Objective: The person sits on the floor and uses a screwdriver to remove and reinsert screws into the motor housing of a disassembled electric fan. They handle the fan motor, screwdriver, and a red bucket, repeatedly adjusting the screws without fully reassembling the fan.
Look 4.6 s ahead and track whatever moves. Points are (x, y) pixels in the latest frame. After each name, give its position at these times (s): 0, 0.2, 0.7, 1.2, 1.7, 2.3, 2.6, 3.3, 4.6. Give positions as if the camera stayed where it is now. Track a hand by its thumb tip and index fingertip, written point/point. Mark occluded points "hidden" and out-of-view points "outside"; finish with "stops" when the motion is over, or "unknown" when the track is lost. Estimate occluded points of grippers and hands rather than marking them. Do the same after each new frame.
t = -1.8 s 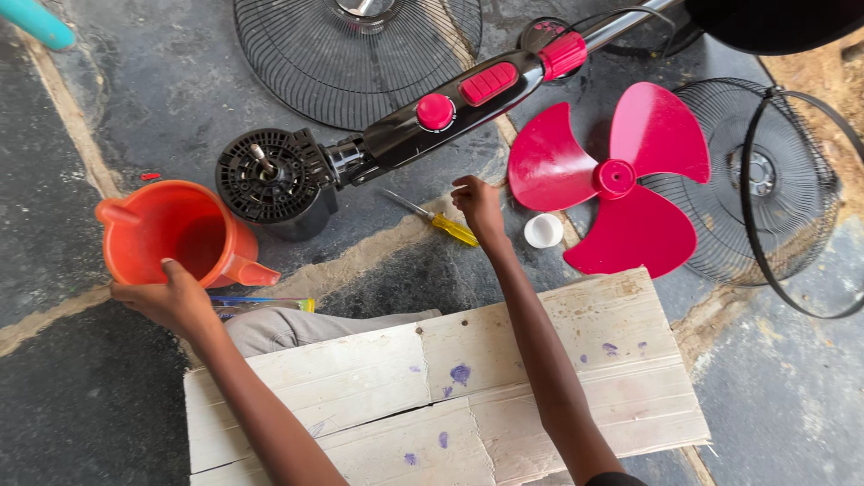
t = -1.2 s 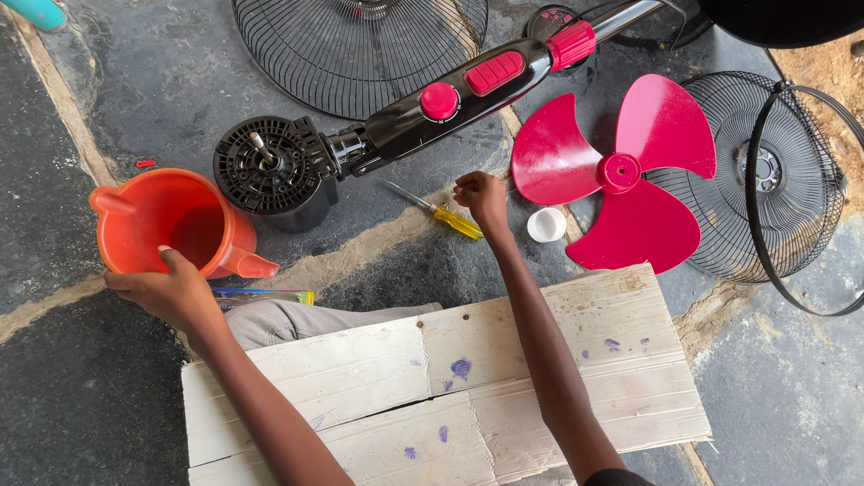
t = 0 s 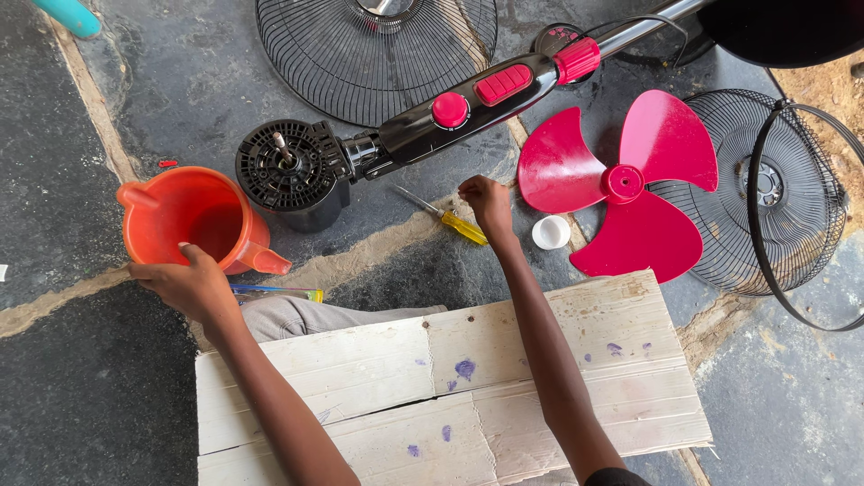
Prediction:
white cardboard sheet: (454, 394) (454, 394) (454, 394) (454, 394) (441, 385) (448, 381) (454, 388) (481, 393) (481, 393)
left hand: (183, 249)/(125, 263) (185, 247)/(126, 261) (148, 244)/(114, 239) (475, 275)/(454, 256) (509, 306)/(475, 308) (506, 303)/(478, 301) (512, 303)/(488, 309) (332, 202)/(326, 202) (316, 209)/(269, 190)
right hand: (466, 193)/(462, 186) (465, 192)/(464, 185) (474, 183)/(479, 175) (526, 172)/(528, 159) (573, 158)/(584, 139) (697, 221)/(747, 209) (635, 123)/(711, 83) (429, 224)/(431, 211) (416, 227)/(412, 216)

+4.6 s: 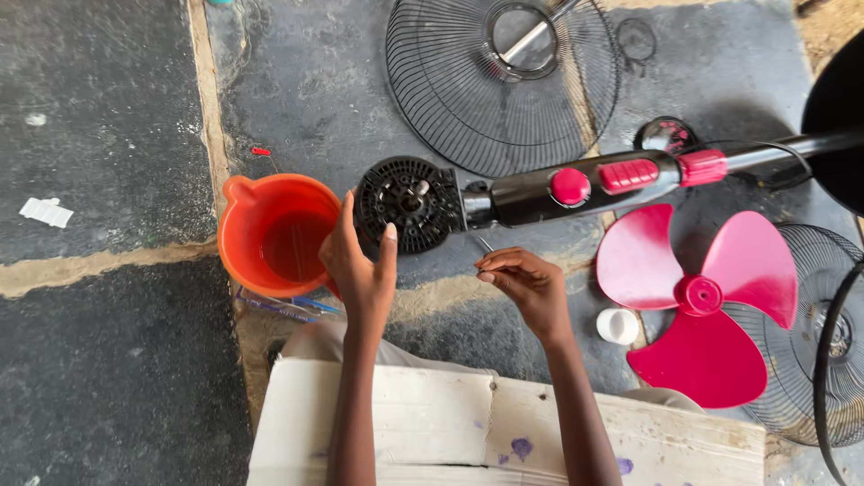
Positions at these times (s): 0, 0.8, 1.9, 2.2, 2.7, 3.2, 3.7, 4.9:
small silver screw: hidden (457, 267) (433, 260) hidden hidden hidden (427, 246) (432, 249)
left hand: (393, 233)/(347, 198) (436, 276)/(365, 191) (437, 269)/(378, 200) (439, 274)/(381, 200) (435, 274)/(383, 200) (437, 277)/(382, 197) (439, 272)/(377, 197) (440, 276)/(383, 202)
right hand: (486, 277)/(486, 266) (471, 273)/(474, 267) (432, 281)/(442, 262) (438, 279)/(442, 265) (443, 284)/(454, 267) (445, 273)/(456, 260) (441, 280)/(455, 260) (548, 320)/(561, 308)

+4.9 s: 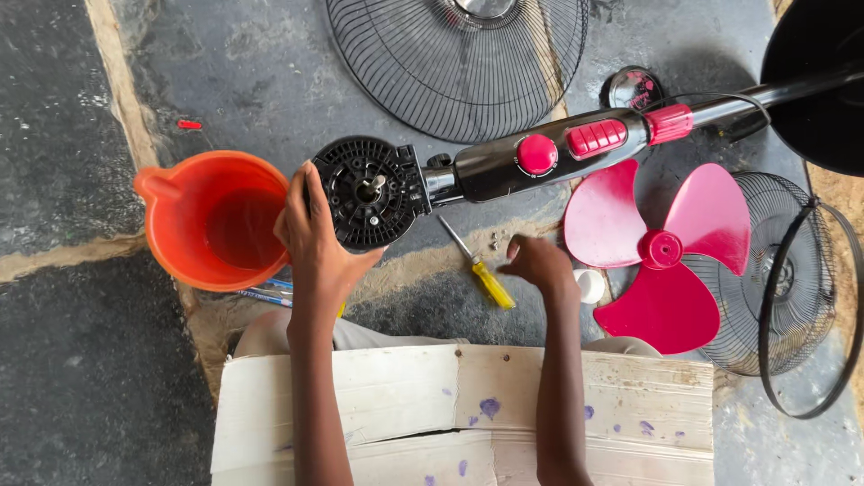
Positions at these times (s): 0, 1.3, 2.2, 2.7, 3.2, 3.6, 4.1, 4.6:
yellow-handled screwdriver: (482, 271) (481, 230) (425, 210) (416, 205) (409, 208) (485, 236) (524, 240) (515, 236)
left hand: (386, 246)/(310, 167) (389, 245)/(307, 164) (389, 246)/(305, 167) (389, 245)/(305, 163) (391, 244)/(306, 161) (389, 234)/(305, 155) (390, 222)/(307, 143) (394, 224)/(314, 139)
right hand: (503, 276)/(516, 263) (515, 232)/(563, 191) (447, 216)/(478, 162) (438, 206)/(471, 153) (416, 192)/(455, 149) (523, 204)/(578, 180) (556, 215)/(555, 206) (546, 208)/(543, 203)

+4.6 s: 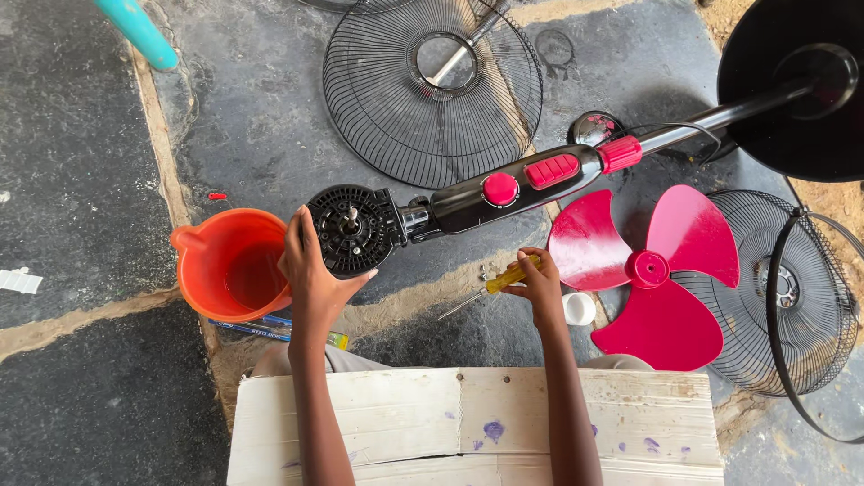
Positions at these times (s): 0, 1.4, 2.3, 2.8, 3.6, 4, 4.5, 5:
white cardboard sheet: (473, 439) (473, 439) outside outside (476, 400) stops
left hand: (374, 273)/(302, 208) (376, 279)/(296, 226) (447, 448)/(444, 411) (420, 452)/(424, 413) (211, 101)/(212, 99) (262, 91)/(248, 95) (291, 136)/(293, 126) (314, 109)/(315, 81)
right hand: (521, 256)/(520, 253) (509, 274)/(520, 268) (585, 260)/(574, 253) (571, 315)/(561, 304) (537, 96)/(530, 99) (546, 58)/(540, 59) (511, 38)/(508, 32) (453, 24)/(452, 13)

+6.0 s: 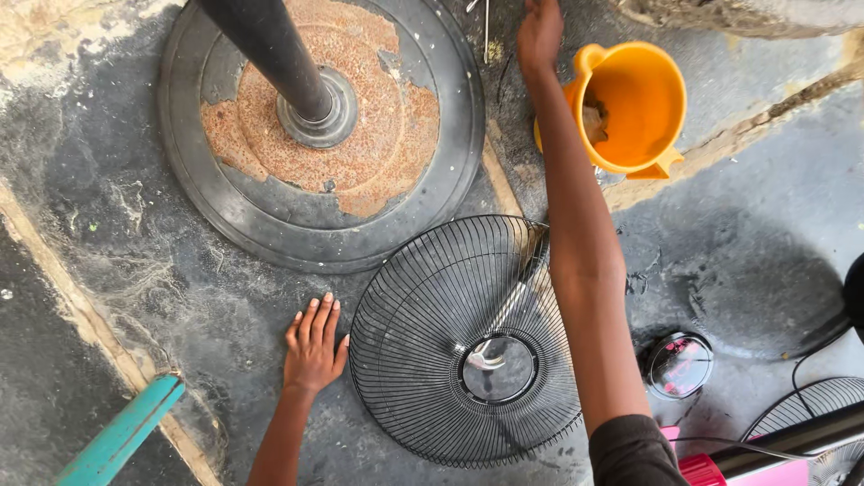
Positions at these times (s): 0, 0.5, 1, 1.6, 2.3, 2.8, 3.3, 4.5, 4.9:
thin metal screwdriver shaft: (486, 27) hidden hidden outside (560, 405) outside outside outside outside
left hand: (345, 338)/(333, 304) (351, 338)/(341, 303) (355, 340)/(344, 304) (353, 329)/(342, 293) (329, 327)/(329, 320) outside outside outside outside

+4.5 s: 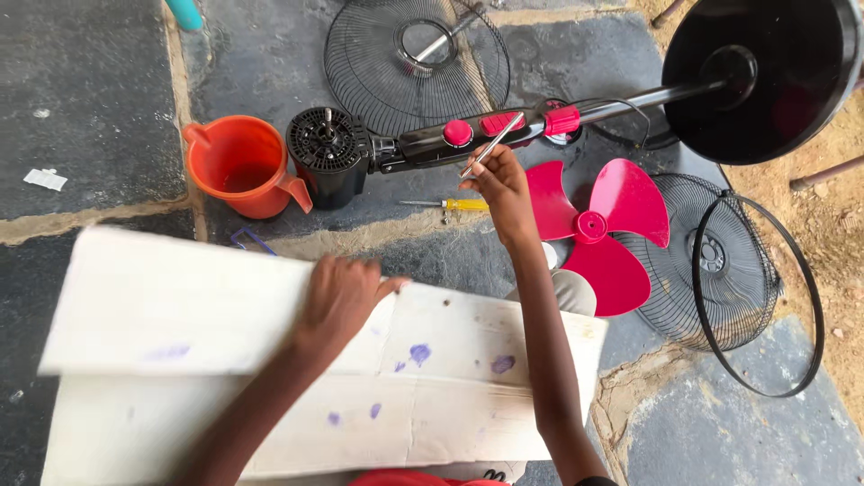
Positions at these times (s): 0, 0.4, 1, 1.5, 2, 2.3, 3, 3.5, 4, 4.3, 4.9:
yellow-handled screwdriver: (452, 204) (452, 204) (452, 204) (452, 204) (450, 185) (408, 195) (365, 203) (371, 199) (366, 205) (369, 214) (370, 203)
white cardboard sheet: (344, 374) (381, 386) (389, 372) stops
thin metal screwdriver shaft: (493, 144) (482, 142) (385, 206) (353, 187) (350, 190) (347, 192) (347, 192) (347, 192) (347, 192) (347, 192) hidden
left hand: (400, 290)/(361, 290) (362, 313)/(339, 320) (388, 227)/(376, 229) (370, 229)/(373, 235) (395, 220)/(388, 213) (394, 202)/(391, 186) (363, 199)/(359, 188) (351, 193)/(349, 168) (366, 204)/(357, 186) (360, 210)/(361, 176) (366, 205)/(358, 190)
right hand: (475, 165)/(475, 155) (468, 156)/(469, 150) (420, 243)/(417, 242) (428, 231)/(413, 216) (457, 194)/(460, 181) (417, 207)/(418, 192) (371, 217)/(375, 201) (383, 204)/(370, 217) (369, 215)/(372, 213) (379, 215)/(369, 232) (374, 217)/(381, 204)

